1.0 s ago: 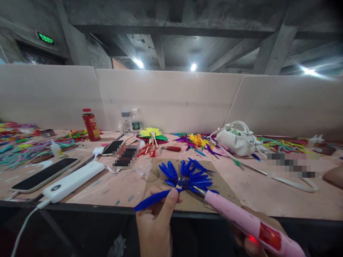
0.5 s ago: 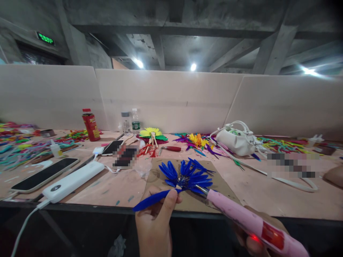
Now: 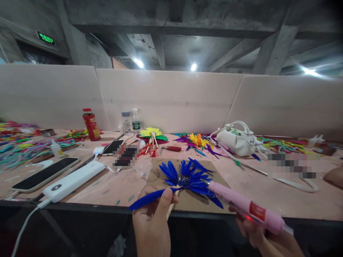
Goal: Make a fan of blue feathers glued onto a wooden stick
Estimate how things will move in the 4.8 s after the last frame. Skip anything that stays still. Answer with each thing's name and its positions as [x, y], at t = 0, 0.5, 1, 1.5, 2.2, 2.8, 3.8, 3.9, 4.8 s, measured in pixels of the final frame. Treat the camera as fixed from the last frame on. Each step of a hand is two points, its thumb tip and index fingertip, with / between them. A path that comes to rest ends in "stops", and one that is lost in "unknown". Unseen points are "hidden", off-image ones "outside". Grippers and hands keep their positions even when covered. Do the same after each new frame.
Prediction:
pink hot glue gun: [248, 208] [244, 179] [250, 182] [252, 185] stops
blue feather fan on a wooden stick: [183, 176] [183, 176] [183, 176] [183, 176] [184, 170] [179, 176] [178, 177] [177, 177] [176, 173]
blue feather: [150, 198] [157, 185] [162, 187] [193, 202] [228, 190] [189, 160] [178, 159] [178, 159] [175, 157]
left hand: [170, 188]/[168, 196] [174, 186]/[159, 178] [178, 184]/[176, 187] [208, 204]/[209, 211] [179, 185]/[179, 187] [180, 187]/[180, 191] [182, 187]/[177, 195] [182, 187]/[177, 195] [180, 181]/[174, 189]
right hand: [240, 220]/[241, 223] [242, 184]/[243, 191] [246, 186]/[253, 184] [210, 210]/[203, 205] [222, 202]/[220, 201] [187, 170]/[189, 175] [180, 167]/[176, 163] [181, 167]/[176, 157] [181, 160]/[179, 149]

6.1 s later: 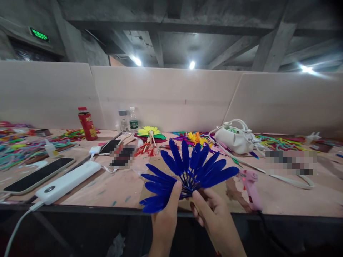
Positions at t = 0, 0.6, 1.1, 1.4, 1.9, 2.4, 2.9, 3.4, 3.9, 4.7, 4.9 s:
blue feather fan on a wooden stick: [188, 176] [190, 177] [188, 176] [188, 176] [188, 176] [195, 176] [192, 179] [191, 181] [194, 181] [190, 177] [191, 177]
left hand: [177, 180]/[169, 176] [181, 182]/[175, 178] [177, 181]/[171, 178] [177, 181]/[170, 178] [171, 178]/[165, 173] [144, 176]/[143, 174] [168, 182]/[168, 183] [167, 182]/[164, 186] [143, 181]/[149, 177] [187, 187]/[188, 203] [190, 185]/[190, 200]
right hand: [192, 189]/[189, 200] [191, 187]/[189, 192] [192, 190]/[189, 202] [189, 189]/[189, 203] [189, 188]/[188, 199] [195, 187]/[196, 199] [194, 191]/[194, 200] [190, 191]/[193, 204] [196, 190]/[196, 201] [194, 193]/[187, 197] [191, 192]/[188, 201]

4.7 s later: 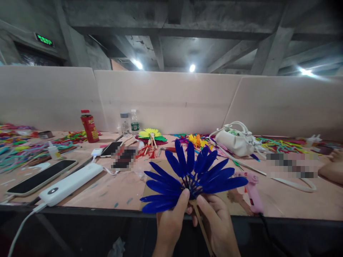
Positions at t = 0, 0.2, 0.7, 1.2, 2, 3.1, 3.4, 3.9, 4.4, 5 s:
blue feather fan on a wooden stick: [191, 178] [193, 179] [192, 178] [188, 177] [147, 170] [171, 169] [179, 174] [182, 180] [183, 180] [186, 180]
blue feather: hidden hidden hidden hidden [198, 167] [225, 152] [204, 160] [187, 161] [184, 159] [182, 159]
left hand: [188, 188]/[190, 205] [192, 187]/[192, 201] [191, 187]/[189, 201] [186, 186]/[185, 192] [152, 176]/[151, 181] [170, 178]/[169, 178] [179, 185]/[176, 188] [182, 189]/[178, 191] [183, 188]/[182, 190] [183, 187]/[182, 192]
right hand: [196, 195]/[189, 199] [193, 194]/[190, 203] [192, 193]/[188, 203] [188, 190]/[184, 195] [208, 167]/[207, 165] [213, 160]/[212, 160] [190, 168]/[190, 167] [184, 169]/[190, 180] [181, 163]/[187, 167] [179, 159]/[181, 157]

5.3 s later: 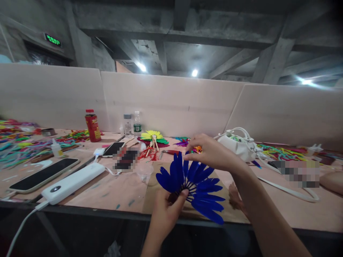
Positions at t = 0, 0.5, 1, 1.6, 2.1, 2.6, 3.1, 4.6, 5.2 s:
blue feather fan on a wooden stick: [189, 183] [188, 183] [183, 178] [183, 177] [191, 187] [192, 190] [191, 190] [147, 168] [178, 176]
blue feather: [186, 166] [184, 162] [210, 136] hidden hidden hidden hidden hidden hidden
blue feather: hidden hidden hidden hidden hidden hidden hidden [193, 160] [208, 155]
left hand: [186, 189]/[184, 196] [187, 189]/[185, 195] [181, 185]/[179, 191] [180, 185]/[178, 187] [188, 194]/[187, 192] [190, 199]/[189, 194] [191, 199]/[186, 191] [155, 174]/[155, 184] [179, 183]/[175, 193]
right hand: [183, 156]/[186, 157] [184, 162]/[184, 160] [210, 131]/[205, 130] [205, 147]/[203, 142] [184, 173]/[189, 174] [184, 178]/[183, 176] [180, 180]/[180, 178] [194, 170]/[196, 170] [198, 165]/[197, 164]

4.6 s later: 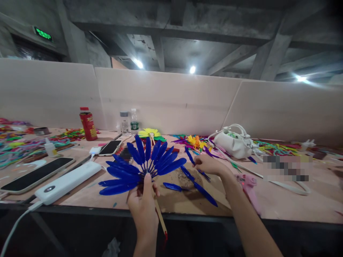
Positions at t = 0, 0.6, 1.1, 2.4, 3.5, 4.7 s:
blue feather fan on a wooden stick: [143, 166] [175, 174] [182, 181] [182, 180] [186, 178] [186, 176]
blue feather: [190, 158] [205, 152] [191, 158] [179, 161] [211, 154] [195, 196]
left hand: [151, 173]/[151, 183] [175, 181]/[172, 191] [182, 190]/[175, 190] [180, 187]/[177, 184] [175, 175]/[166, 174] [192, 201]/[193, 202]
right hand: [191, 168]/[194, 167] [195, 162]/[193, 162] [178, 171]/[193, 179] [181, 153]/[180, 151] [213, 153]/[215, 153] [202, 189]/[198, 190]

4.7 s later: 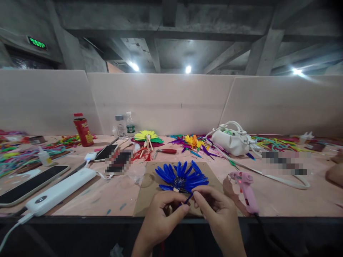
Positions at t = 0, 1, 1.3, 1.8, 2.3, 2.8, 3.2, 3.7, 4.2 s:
pink hot glue gun: [244, 186] [244, 186] [244, 186] [244, 184] [237, 193] [223, 209] stops
blue feather: [188, 199] [193, 206] [179, 193] [184, 194] [175, 189] [177, 193] stops
left hand: [185, 205]/[187, 206] [191, 209]/[193, 224] [179, 194]/[181, 201] [186, 196]/[188, 202] [179, 188]/[182, 193] [182, 192]/[182, 195] stops
right hand: [195, 192]/[192, 192] [206, 193]/[204, 194] [248, 200]/[244, 198] [242, 190]/[248, 192] unknown

